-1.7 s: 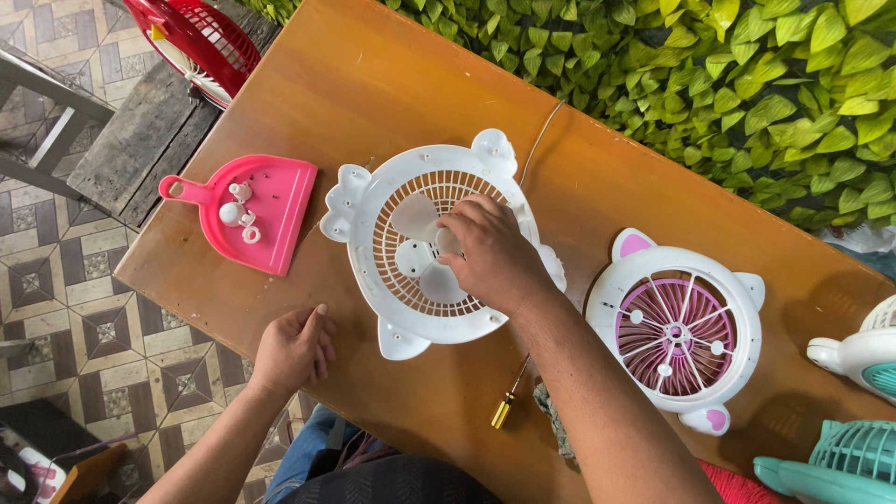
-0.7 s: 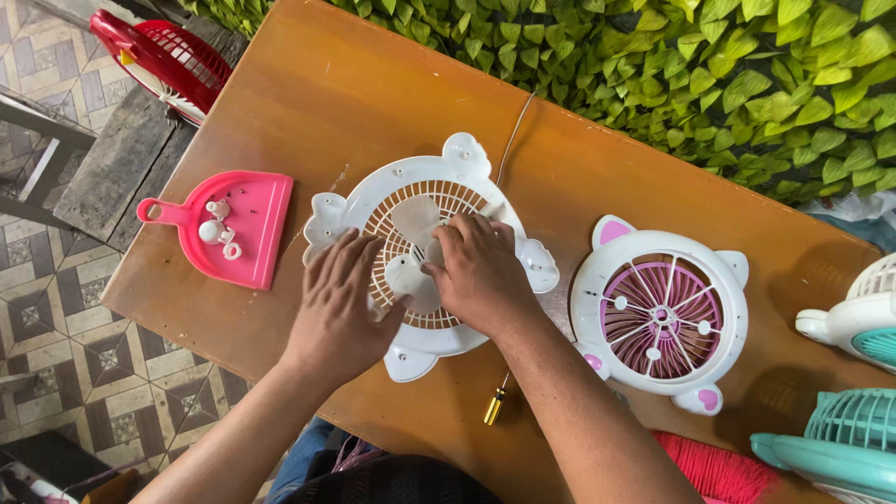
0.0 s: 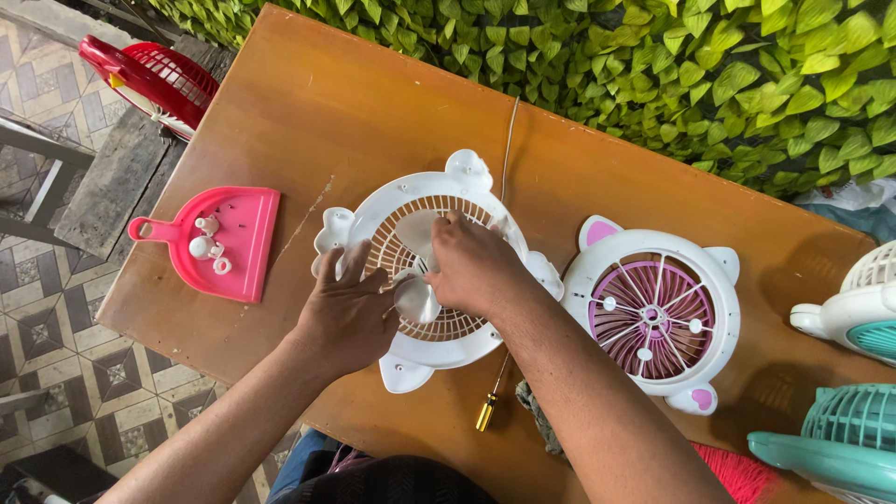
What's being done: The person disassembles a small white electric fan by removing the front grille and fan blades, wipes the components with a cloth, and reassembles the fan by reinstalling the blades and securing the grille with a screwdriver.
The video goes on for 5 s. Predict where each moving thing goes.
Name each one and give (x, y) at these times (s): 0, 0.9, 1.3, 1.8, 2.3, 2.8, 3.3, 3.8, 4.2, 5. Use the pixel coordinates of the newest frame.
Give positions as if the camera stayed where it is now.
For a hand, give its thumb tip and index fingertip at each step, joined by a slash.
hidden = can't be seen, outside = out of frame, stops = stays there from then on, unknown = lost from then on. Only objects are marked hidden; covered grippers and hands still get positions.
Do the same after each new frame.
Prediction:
translucent three-blade fan propeller: (437, 262) (581, 384) (568, 390) (576, 387) (569, 387) (557, 330) stops
yellow-handled screwdriver: (491, 399) (491, 399) (491, 399) (491, 399) (491, 399) (493, 402) (550, 421) (470, 307) (466, 303) hidden
white rear fan housing with motor: (434, 270) (438, 268) (427, 271) (424, 270) (419, 268) stops
left hand: (391, 315)/(404, 279) (457, 295)/(436, 235) (449, 296)/(430, 241) (448, 296)/(425, 238) (446, 293)/(422, 234) (440, 301)/(414, 238) (434, 304)/(411, 240) (429, 307)/(410, 244) (427, 307)/(409, 243) (425, 294)/(409, 240)
right hand: (432, 282)/(451, 242) (558, 371)/(569, 370) (542, 374)/(557, 372) (545, 374)/(562, 371) (542, 380)/(574, 366) (500, 389)/(531, 379) (544, 422)/(556, 399) (458, 313)/(471, 298) (454, 310)/(465, 293) (450, 310)/(453, 306)

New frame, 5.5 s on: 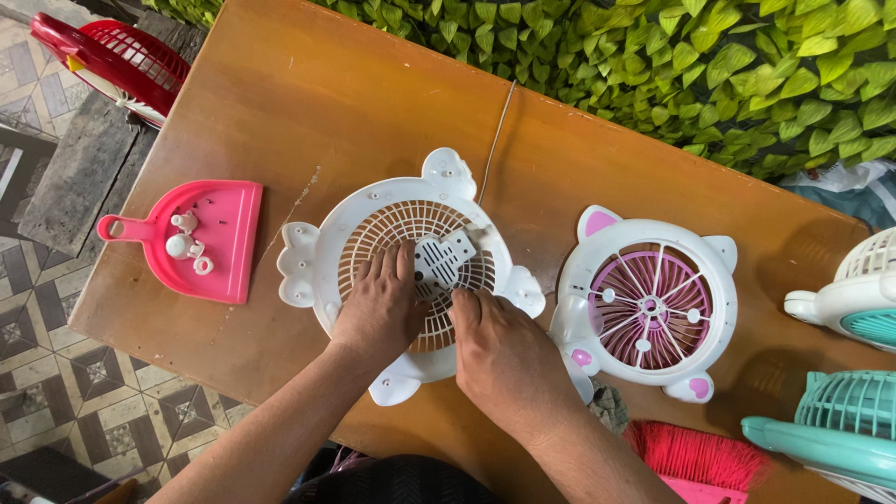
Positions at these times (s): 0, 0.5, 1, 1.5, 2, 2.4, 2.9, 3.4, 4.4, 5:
left hand: (425, 309)/(403, 243) (411, 299)/(405, 246) (424, 296)/(405, 240) (427, 299)/(403, 241) (426, 301)/(402, 241) (425, 310)/(400, 242) (426, 308)/(402, 241) (426, 309)/(399, 242) (429, 311)/(407, 232) (415, 293)/(390, 240)
right hand: (460, 316)/(465, 305) (428, 310)/(426, 271) (455, 291)/(454, 283) (455, 284)/(456, 290) (450, 287)/(455, 289) (433, 339)/(450, 315) (426, 341)/(445, 341) (408, 326)/(433, 335) (435, 293)/(448, 270) (433, 248)/(446, 238)

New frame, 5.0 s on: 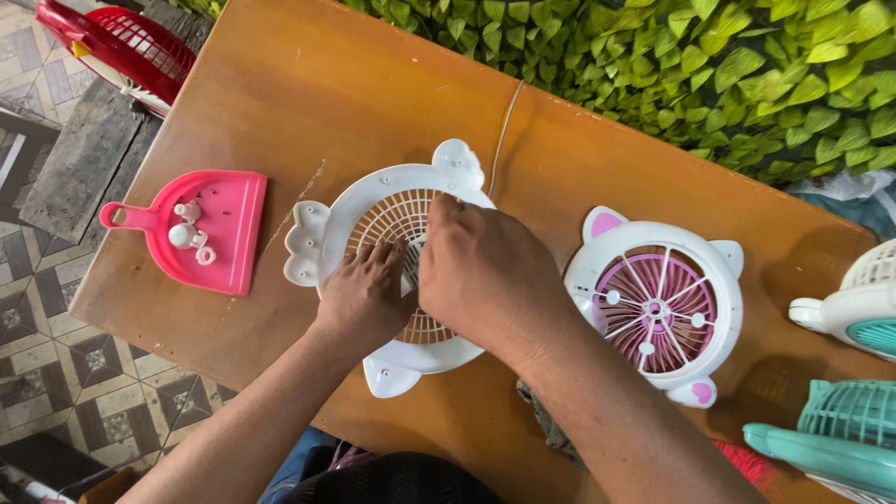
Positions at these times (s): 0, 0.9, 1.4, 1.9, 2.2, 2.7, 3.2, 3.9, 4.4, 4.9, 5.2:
translucent three-blade fan propeller: (569, 333) (569, 333) (569, 333) (569, 333) (569, 333) (569, 333) (569, 333) (549, 387) (454, 311) (400, 270) (405, 272)
yellow-handled screwdriver: hidden hidden hidden hidden (538, 283) (628, 464) (617, 458) (566, 373) (508, 311) (430, 259) (430, 261)
left hand: (420, 294)/(397, 239) (417, 297)/(396, 248) (416, 297)/(402, 263) (427, 296)/(398, 247) (435, 306)/(394, 234) (431, 303)/(395, 239) (428, 308)/(399, 242) (276, 359)/(281, 348) (293, 345)/(304, 350) (296, 345)/(309, 361) (294, 339)/(305, 364)
right hand: (442, 250)/(455, 240) (446, 256)/(440, 229) (414, 257)/(417, 254) (421, 239)/(434, 238) (524, 288)/(540, 280) (640, 455)/(636, 461) (595, 452)/(625, 440) (558, 387)/(572, 367) (492, 319)/(502, 305) (429, 276)/(440, 263) (435, 277)/(441, 253)

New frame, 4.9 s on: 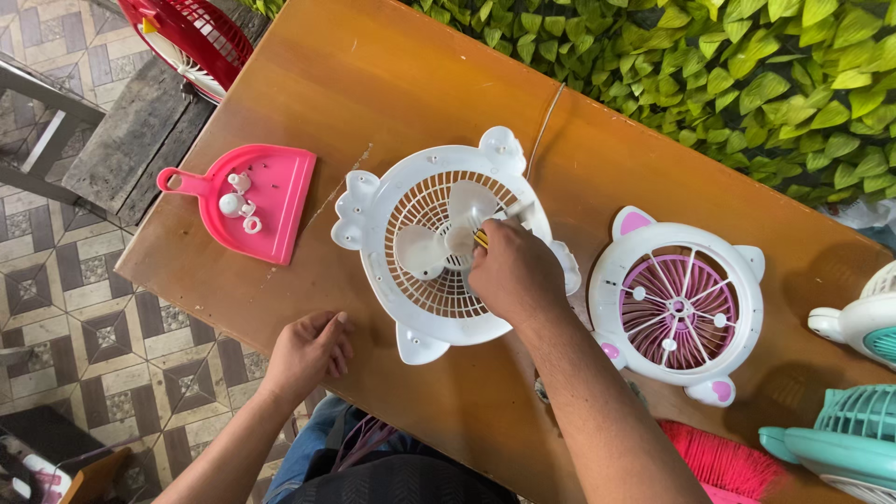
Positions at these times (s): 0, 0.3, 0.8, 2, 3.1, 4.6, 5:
yellow-handled screwdriver: (480, 238) (480, 241) (481, 224) (465, 296) (467, 276) (541, 415) (541, 415)
grey-green checked cloth: (545, 395) (545, 395) (545, 395) (545, 395) (545, 395) (612, 437) (602, 472)
left hand: (341, 317)/(350, 334) (340, 311)/(347, 336) (338, 311)/(346, 337) (353, 317)/(381, 316) (413, 330)/(417, 352) (325, 330)/(333, 345) (324, 332)/(328, 355)
right hand: (479, 253)/(489, 244) (485, 255)/(490, 234) (448, 239)/(485, 236) (440, 288)/(469, 258) (483, 297)/(473, 263) (601, 431)/(619, 421) (602, 405)/(627, 400)

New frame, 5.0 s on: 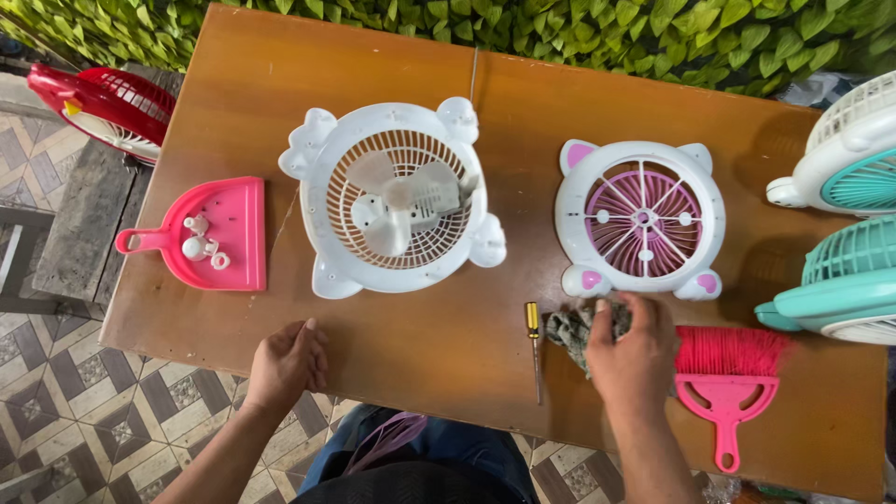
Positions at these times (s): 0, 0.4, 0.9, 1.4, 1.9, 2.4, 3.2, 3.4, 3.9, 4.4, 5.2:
white rear fan housing with motor: (393, 197) (393, 197) (393, 197) (393, 197) (393, 197) (393, 197) (393, 197) (393, 197) (393, 197) (395, 188) (373, 219)
white front fan frame with pink cat ears: (643, 218) (657, 219) (680, 196) (429, 279) (381, 329) (405, 365) (408, 311) (400, 325) (479, 375) (629, 267) (630, 272)
grey-green checked cloth: (580, 329) (580, 329) (580, 329) (580, 329) (639, 302) (536, 381) (341, 447) (369, 480) (580, 362) (693, 326) (451, 253)
left hand: (313, 321)/(323, 344) (310, 322)/(320, 351) (319, 339)/(336, 351) (328, 353)/(368, 341) (269, 423)/(319, 409) (292, 430)/(339, 440) (284, 384)/(363, 350) (249, 373)/(318, 337) (358, 339)/(401, 347) (342, 256)/(356, 260) (324, 260)/(265, 238)
right hand: (594, 305)/(616, 295) (561, 287)/(610, 260) (565, 335)/(622, 293) (484, 441)/(518, 386) (636, 338)/(667, 305) (559, 411)/(517, 392) outside/(381, 481) outside (560, 359)/(581, 338) (693, 311)/(729, 321) (423, 236)/(467, 197)

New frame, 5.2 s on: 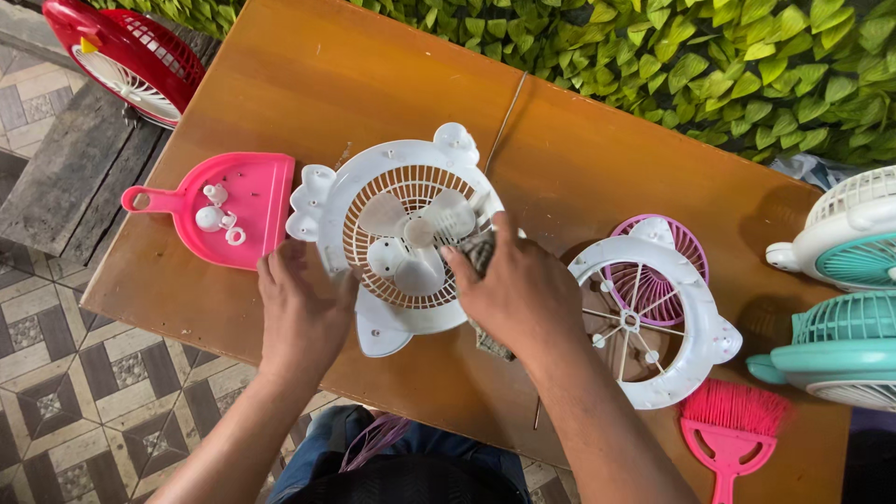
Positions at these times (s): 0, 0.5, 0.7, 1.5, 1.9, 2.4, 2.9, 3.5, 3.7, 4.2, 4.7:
translucent three-blade fan propeller: (419, 232) (414, 226) (405, 228) (396, 235) (396, 237) (396, 236) (403, 233) (459, 165) (602, 225) (568, 177) (568, 177)
grey-green checked cloth: (479, 280) (472, 289) (515, 248) (450, 286) (453, 283) (455, 280) (457, 282) (509, 247) (606, 292) (507, 198) (427, 271)
left hand: (355, 270)/(299, 239) (396, 287)/(403, 241) (385, 284)/(391, 250) (368, 273)/(372, 277) (363, 275)/(369, 272) (362, 275)/(369, 269) (390, 247)/(369, 259) (394, 245)/(383, 242) (395, 233)/(393, 219) (355, 293)/(369, 301) (364, 274)/(373, 281)
right hand: (458, 261)/(504, 228) (434, 257)/(434, 202) (421, 258)/(420, 240) (422, 251)/(425, 239) (418, 254)/(428, 246) (405, 248)/(432, 243) (410, 252)/(432, 236) (473, 182)/(497, 178) (582, 212)/(619, 237) (481, 245)/(494, 214) (399, 297)/(401, 286)

